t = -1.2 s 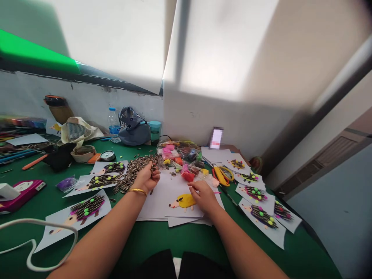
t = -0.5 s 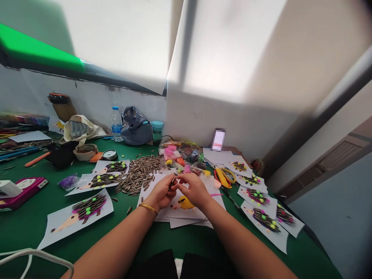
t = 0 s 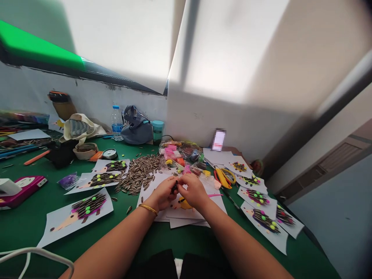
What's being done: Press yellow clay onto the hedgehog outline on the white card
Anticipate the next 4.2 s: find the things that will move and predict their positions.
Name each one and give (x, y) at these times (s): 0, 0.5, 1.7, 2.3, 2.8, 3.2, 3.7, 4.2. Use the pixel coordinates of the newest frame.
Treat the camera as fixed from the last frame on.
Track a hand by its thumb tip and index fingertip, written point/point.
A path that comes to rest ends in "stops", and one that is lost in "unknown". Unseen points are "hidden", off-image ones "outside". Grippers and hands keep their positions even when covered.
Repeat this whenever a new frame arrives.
single sunflower seed: hidden hidden (190, 191) (184, 195) (182, 198) stops
left hand: (181, 180)/(178, 182) (181, 181)/(179, 184) (176, 192)/(177, 191) (176, 192)/(179, 193) (175, 191)/(178, 192) (175, 191)/(179, 192) (175, 191)/(178, 192) (179, 180)/(183, 184)
right hand: (179, 184)/(179, 187) (186, 187)/(188, 190) (194, 192)/(190, 191) (187, 192)/(182, 193) (186, 195)/(181, 194) (185, 195)/(180, 196) (185, 195)/(180, 198) (187, 189)/(182, 186)

